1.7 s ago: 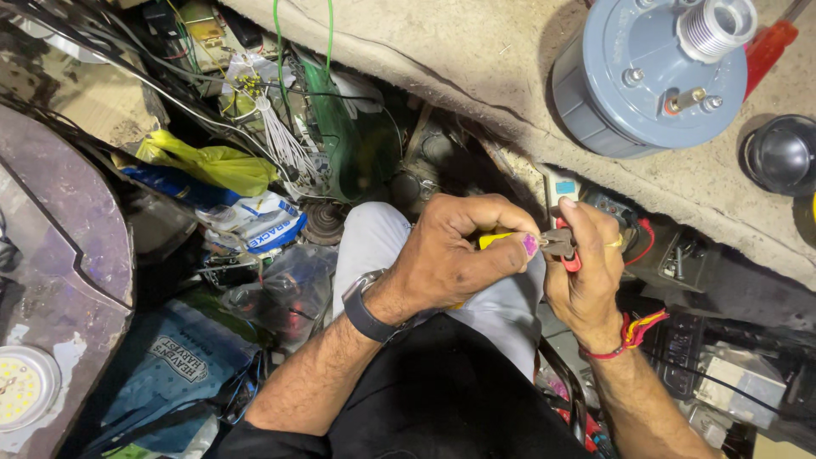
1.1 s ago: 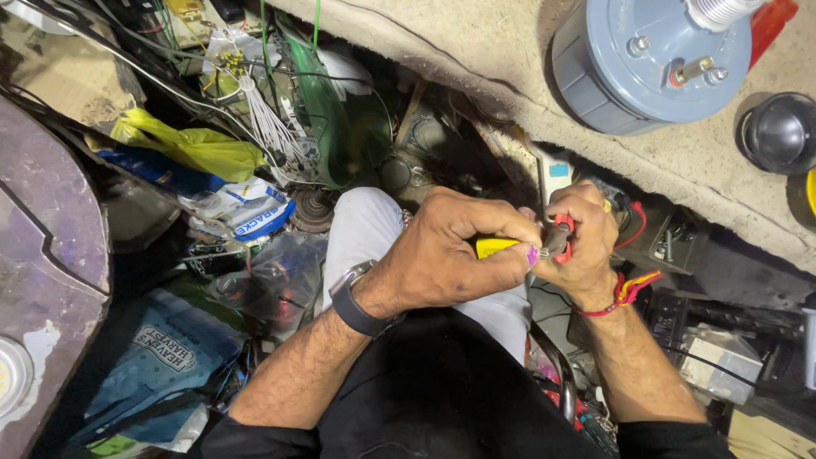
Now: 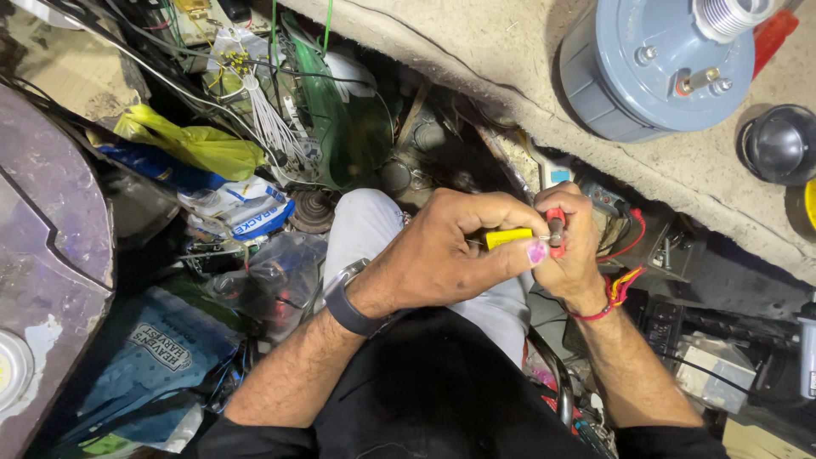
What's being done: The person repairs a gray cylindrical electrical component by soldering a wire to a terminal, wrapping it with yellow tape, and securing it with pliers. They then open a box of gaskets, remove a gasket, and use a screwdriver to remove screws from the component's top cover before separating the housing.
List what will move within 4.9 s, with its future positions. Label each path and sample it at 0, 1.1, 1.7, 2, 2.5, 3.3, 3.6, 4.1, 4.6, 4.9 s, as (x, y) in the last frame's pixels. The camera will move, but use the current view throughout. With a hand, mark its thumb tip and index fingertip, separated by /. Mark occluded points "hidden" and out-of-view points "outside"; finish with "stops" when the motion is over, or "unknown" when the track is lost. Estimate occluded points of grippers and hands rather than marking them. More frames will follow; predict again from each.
yellow capacitor with wire leads: (509, 237) (542, 248) (463, 193) (378, 135) (542, 78) (662, 80) (670, 77) (666, 72) (662, 68) (662, 66)
red-handled needle-nose pliers: (556, 232) (550, 240) (519, 206) (465, 76) outside stops
large red-handled screwdriver: (777, 32) (777, 32) (777, 32) (777, 32) (777, 32) (777, 32) (777, 32) (761, 51) outside outside
left hand: (534, 252)/(542, 234) (533, 251)/(546, 240) (477, 204)/(481, 181) (388, 139)/(390, 110) (541, 123)/(561, 36) (644, 126)/(670, 60) (649, 123)/(681, 61) (645, 99)/(682, 44) stops
right hand: (519, 228)/(545, 203) (507, 235)/(539, 214) (485, 218)/(520, 177) (464, 129)/(490, 59) (489, 168)/(507, 157) (726, 136)/(754, 138) (718, 134)/(752, 132) (778, 84)/(783, 36) outside outside

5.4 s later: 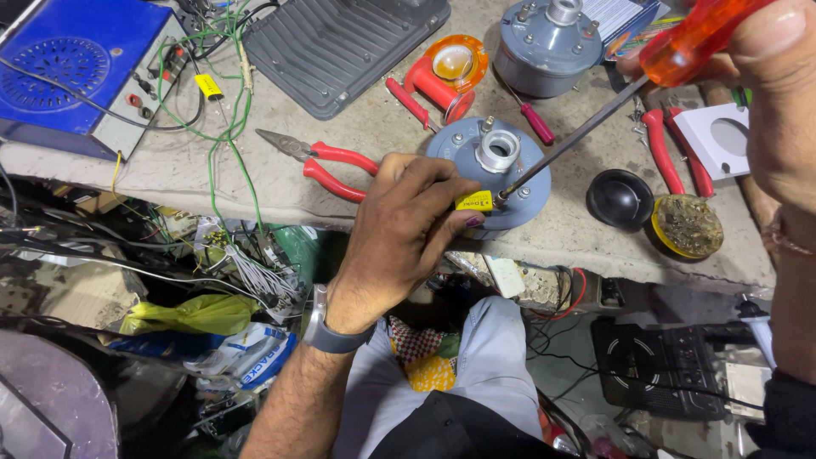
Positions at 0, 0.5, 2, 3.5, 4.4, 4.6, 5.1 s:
yellow capacitor with wire leads: (474, 201) (475, 202) (475, 203) (476, 210) (476, 211) (491, 218) (496, 229)
large red-handled screwdriver: (689, 45) (696, 38) (583, 122) stops
left hand: (472, 222)/(475, 184) (473, 221)/(476, 186) (474, 222)/(469, 183) (471, 234)/(473, 189) (476, 243)/(468, 185) (473, 244)/(464, 188) (473, 247)/(467, 202)
right hand: (760, 65)/(673, 60) (643, 99)/(642, 72) (531, 210)/(538, 185) (546, 214)/(526, 183) (538, 212)/(520, 183) (545, 215)/(542, 195) (547, 222)/(559, 213)

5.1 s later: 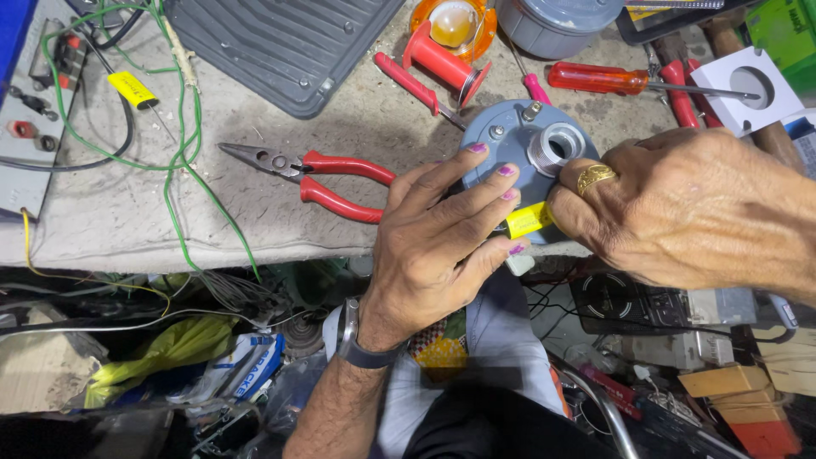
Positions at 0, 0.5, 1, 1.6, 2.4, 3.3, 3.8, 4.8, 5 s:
yellow capacitor with wire leads: (529, 219) (526, 213) (521, 202) (524, 211) (509, 207) (490, 165) (495, 173) (511, 200) (510, 201)
left hand: (517, 251)/(511, 201) (509, 244)/(514, 205) (504, 208)/(500, 198) (512, 205)/(508, 186) (484, 218)/(509, 194) (485, 213)/(478, 189) (508, 236)/(500, 202) (462, 204)/(464, 198) (456, 205)/(456, 201)
right hand: (591, 206)/(604, 195) (589, 207)/(609, 190) (581, 213)/(597, 195) (584, 198)/(593, 184) (528, 207)/(539, 181) (518, 170)/(501, 157) unknown

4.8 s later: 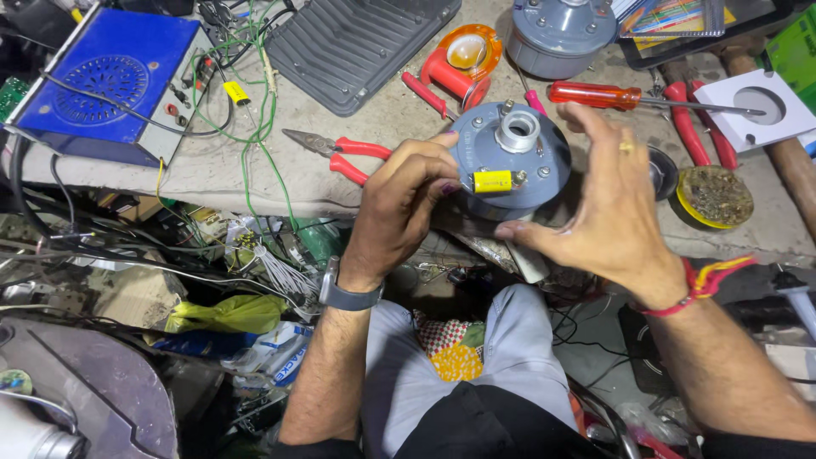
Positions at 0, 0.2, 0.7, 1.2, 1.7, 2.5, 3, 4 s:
yellow capacitor with wire leads: (492, 181) (491, 181) (484, 183) (484, 177) (515, 177) (511, 182) stops
left hand: (452, 182)/(452, 176) (446, 181)/(445, 177) (466, 208)/(460, 152) (444, 182)/(447, 172) (446, 196)/(443, 188) (483, 214)/(489, 185) (459, 202)/(453, 195) (461, 218)/(458, 198)
right hand: (505, 231)/(575, 105) (482, 225)/(544, 105) (478, 226)/(533, 115) (486, 226)/(547, 99) (537, 205)/(581, 88) (523, 185)/(518, 170) (517, 185)/(517, 171) (526, 188)/(514, 172)

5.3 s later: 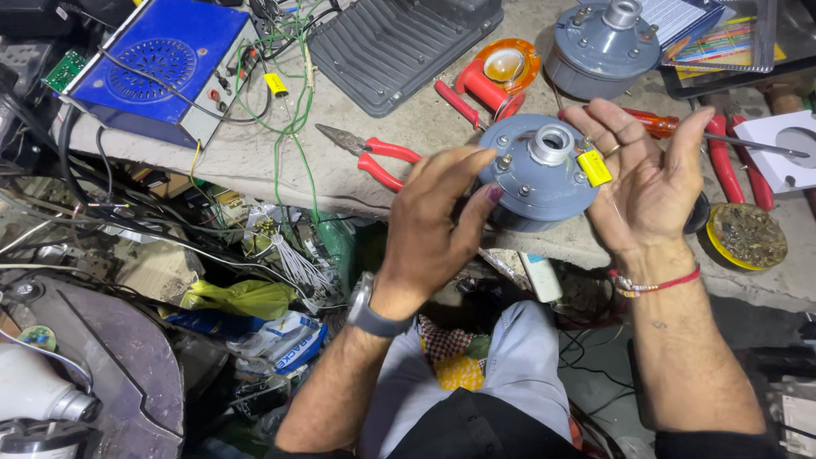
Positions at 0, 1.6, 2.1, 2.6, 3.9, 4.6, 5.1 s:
gray cylindrical horn driver unit: (538, 170) (499, 214) (475, 189) (454, 165) (506, 173) stops
blue and white cardboard box: hidden hidden hidden hidden outside (695, 289) (654, 329)
white cardboard insert with round hole: (784, 149) (784, 149) (784, 149) (784, 149) (784, 149) (790, 149) (776, 194)
right hand: (716, 112)/(593, 115) (504, 378)/(537, 337) (530, 435)/(538, 420) (531, 428)/(542, 409) outside outside (804, 196)/outside

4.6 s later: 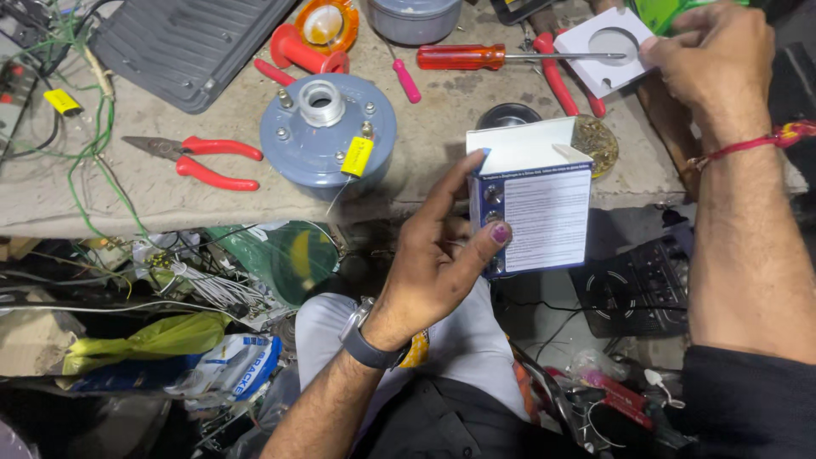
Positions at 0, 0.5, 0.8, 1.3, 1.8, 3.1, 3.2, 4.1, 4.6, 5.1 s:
blue and white cardboard box: (533, 210) (511, 260) (505, 273) (474, 337) (472, 366) (495, 382) (499, 384) (503, 386) (504, 389) (453, 365)
white cardboard insert with round hole: (609, 50) (608, 94) (581, 168) (532, 301) (509, 341) hidden hidden hidden hidden hidden
left hand: (502, 236)/(469, 150) (463, 302)/(476, 251) (449, 306)/(458, 278) (449, 366)/(456, 295) (456, 390)/(469, 319) (492, 445)/(484, 325) (499, 450)/(487, 326) outside/(490, 332) outside/(493, 337) (447, 405)/(442, 322)
right hand: (664, 40)/(689, 22) (634, 92)/(649, 74) (665, 108)/(682, 90) (549, 300)/(539, 277) (536, 353)/(502, 311) (521, 371)/(513, 346) (524, 367)/(518, 342) (525, 385)/(524, 353) (517, 402)/(513, 373) (513, 356)/(518, 329)

